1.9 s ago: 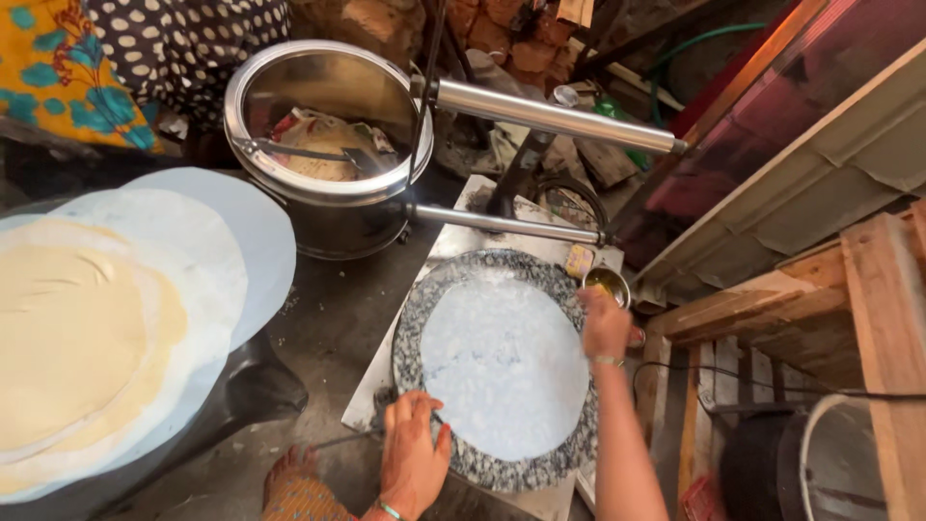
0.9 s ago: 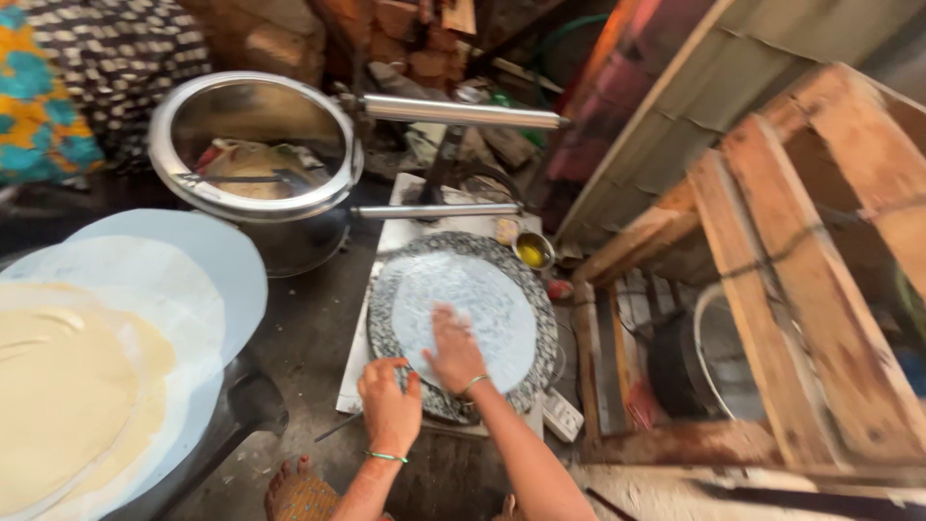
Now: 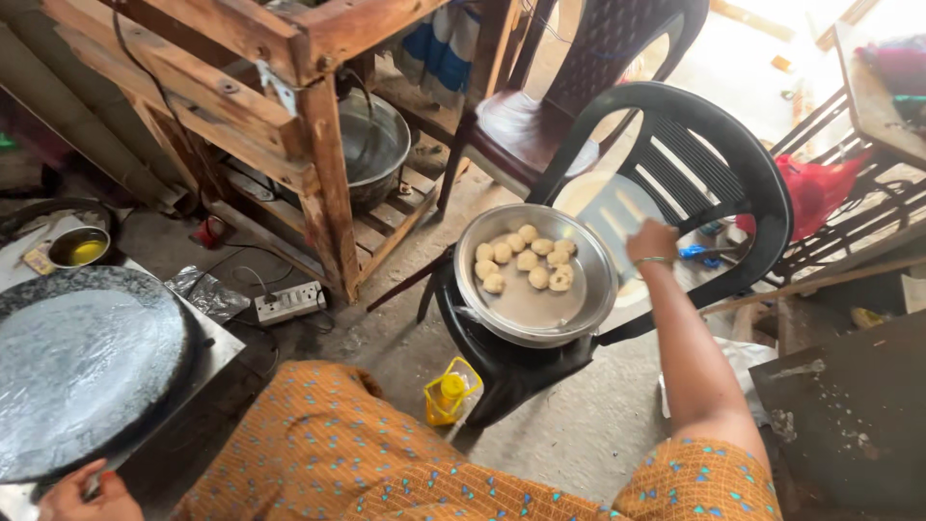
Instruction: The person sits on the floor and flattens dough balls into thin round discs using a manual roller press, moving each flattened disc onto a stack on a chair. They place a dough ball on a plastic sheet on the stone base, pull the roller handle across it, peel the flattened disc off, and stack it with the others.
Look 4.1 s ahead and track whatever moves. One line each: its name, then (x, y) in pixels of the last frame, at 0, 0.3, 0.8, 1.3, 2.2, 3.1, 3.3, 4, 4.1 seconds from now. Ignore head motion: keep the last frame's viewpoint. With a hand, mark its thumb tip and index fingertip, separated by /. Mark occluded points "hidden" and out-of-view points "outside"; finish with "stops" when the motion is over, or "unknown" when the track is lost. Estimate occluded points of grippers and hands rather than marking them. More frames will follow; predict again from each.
round translucent plastic sheet: (608, 232) (612, 232) (550, 246) (492, 308) (361, 292) (480, 322) (487, 318) (231, 302) (188, 314)
left hand: (104, 466)/(102, 455) (80, 481)/(77, 475) (356, 363)/(361, 355) (449, 354)/(456, 355) (313, 326)/(312, 321) (419, 350)/(425, 351) (427, 347)/(434, 347) (183, 394)/(182, 383) (145, 413)/(141, 403)
right hand: (625, 232)/(637, 227) (654, 249)/(663, 250) (541, 270)/(542, 271) (462, 368)/(469, 345) (636, 257)/(653, 267) (474, 335)/(484, 291) (447, 332)/(453, 287) (498, 278)/(490, 272) (496, 274)/(491, 263)

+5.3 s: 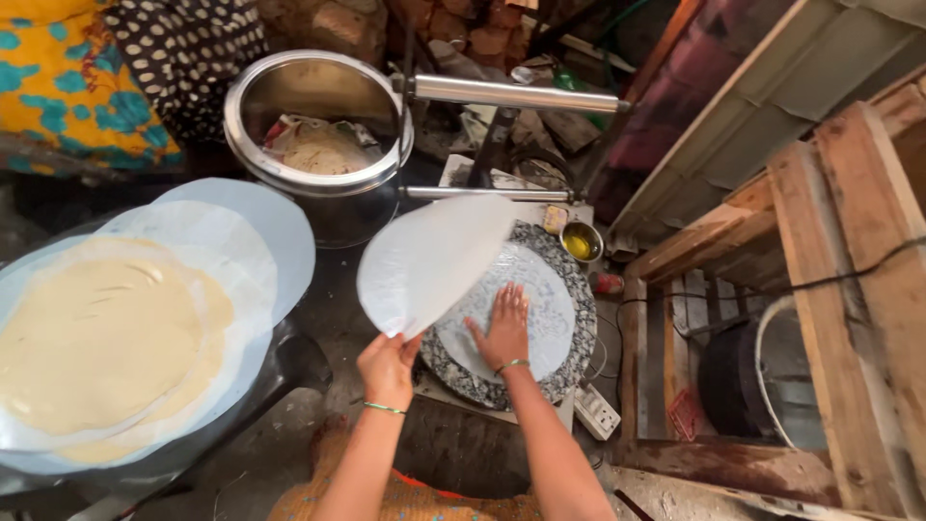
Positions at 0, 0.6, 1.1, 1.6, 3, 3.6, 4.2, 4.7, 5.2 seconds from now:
round translucent plastic sheet: (431, 263) (445, 265) (446, 259) (445, 265) (501, 305) stops
steel roller frame with handle: (514, 95) (514, 95) (514, 95) (514, 95) (514, 95) (514, 95) (514, 95) (539, 131) (573, 178)
left hand: (401, 326)/(406, 316) (406, 328)/(413, 317) (402, 325)/(408, 311) (402, 328)/(408, 317) (478, 367)/(482, 326) (533, 341)/(523, 284) (540, 296)/(531, 235) unknown
right hand: (473, 309)/(507, 278) (494, 311)/(519, 276) (495, 295)/(510, 267) (489, 307)/(502, 273) (521, 384)/(521, 400) (530, 386)/(526, 401) (524, 389)/(515, 397) (541, 396)/(533, 394) (557, 400)/(555, 398)

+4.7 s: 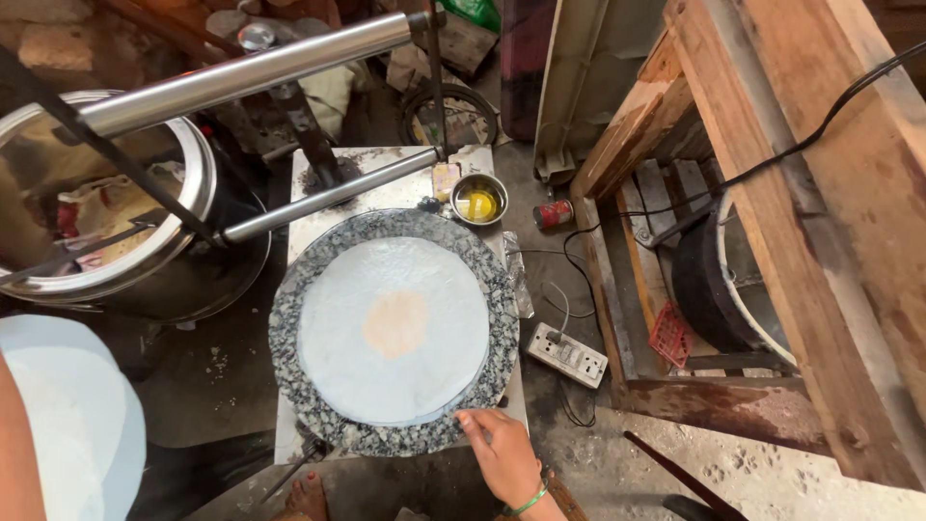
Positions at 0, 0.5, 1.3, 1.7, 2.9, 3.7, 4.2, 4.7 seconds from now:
steel roller frame with handle: (266, 126) (293, 202) (388, 302) stops
dark wooden stick: (680, 475) (680, 475) (709, 508) (668, 481) (632, 322) (624, 421) (626, 450) (617, 448)
right hand: (466, 419)/(461, 415) (486, 417)/(488, 409) outside outside/(708, 510) (631, 431)/(640, 398) (641, 467)/(654, 466) (636, 472)/(635, 487) (625, 471)/(631, 476)

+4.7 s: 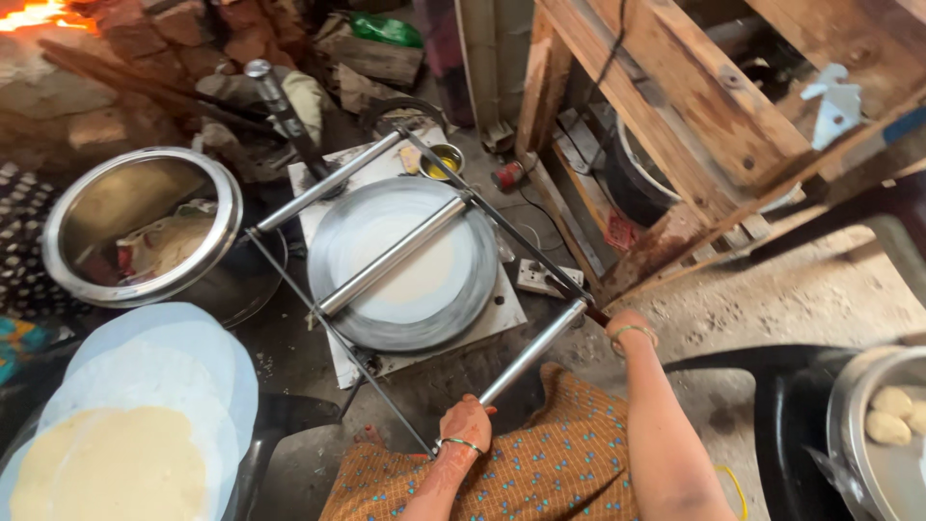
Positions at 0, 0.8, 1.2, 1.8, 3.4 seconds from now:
dark wooden stick: (596, 314) (597, 316) (595, 316) (599, 316) (652, 343)
left hand: (485, 407)/(476, 408) (492, 408)/(481, 405) (497, 405)/(479, 402) (500, 405)/(486, 403) (505, 390)/(476, 385)
right hand: (606, 326)/(612, 330) (608, 329)/(609, 324) (601, 333)/(605, 329) (602, 331)/(610, 328) (691, 326)/(700, 312)

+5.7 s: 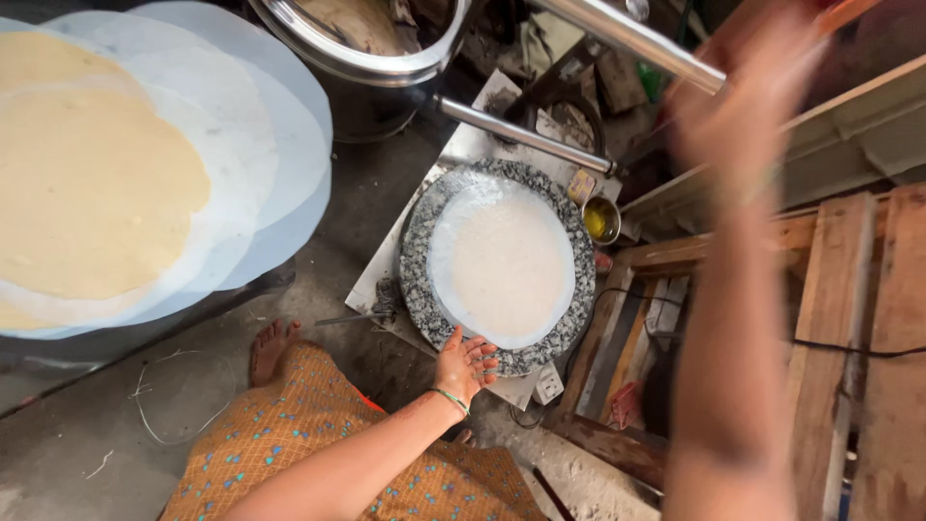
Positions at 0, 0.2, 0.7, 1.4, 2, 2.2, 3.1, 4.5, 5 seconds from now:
round translucent plastic sheet: hidden hidden (494, 272) (494, 272) (500, 267) (514, 265) (520, 182) (55, 189) (50, 181)
round translucent plastic sheet: (502, 263) (504, 259) (509, 243) (626, 381) (586, 392) (572, 371) (591, 362) (524, 276) (514, 284)
piece of pale dough: (508, 266) (508, 266) (508, 266) (508, 266) (508, 267) (510, 262) (506, 171) (35, 178) (47, 175)
left hand: (459, 320)/(488, 332) (470, 316)/(493, 323) (465, 291)/(501, 295) (460, 292)/(491, 299) (470, 302)/(476, 296) (476, 338)/(475, 305) (431, 150)/(448, 143) (240, 243)/(260, 244) (178, 244)/(206, 245)

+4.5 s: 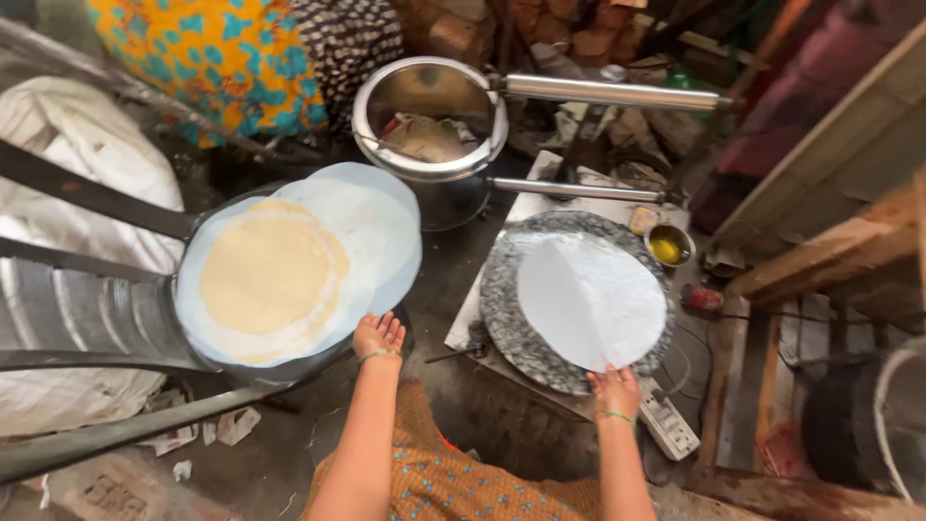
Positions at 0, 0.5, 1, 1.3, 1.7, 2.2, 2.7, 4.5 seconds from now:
bunch of round plastic sheets: (362, 232) (362, 232) (349, 216) (354, 203) (524, 302) (589, 304) (602, 310) outside
round translucent plastic sheet: hidden hidden hidden hidden (390, 41) (390, 41) (451, 243) (357, 302)
left hand: (369, 303)/(383, 306) (333, 310)/(350, 312) (307, 317)/(326, 316) (292, 319)/(320, 328) (332, 285)/(330, 278) (390, 262)/(415, 242) (446, 281)/(437, 266) (314, 365)/(320, 347)
right hand: (609, 352)/(609, 343) (470, 301)/(475, 296) (381, 228)/(387, 217) (400, 196)/(409, 185) (588, 329)/(592, 327) (622, 375)/(620, 364) (628, 377)/(633, 369) outside

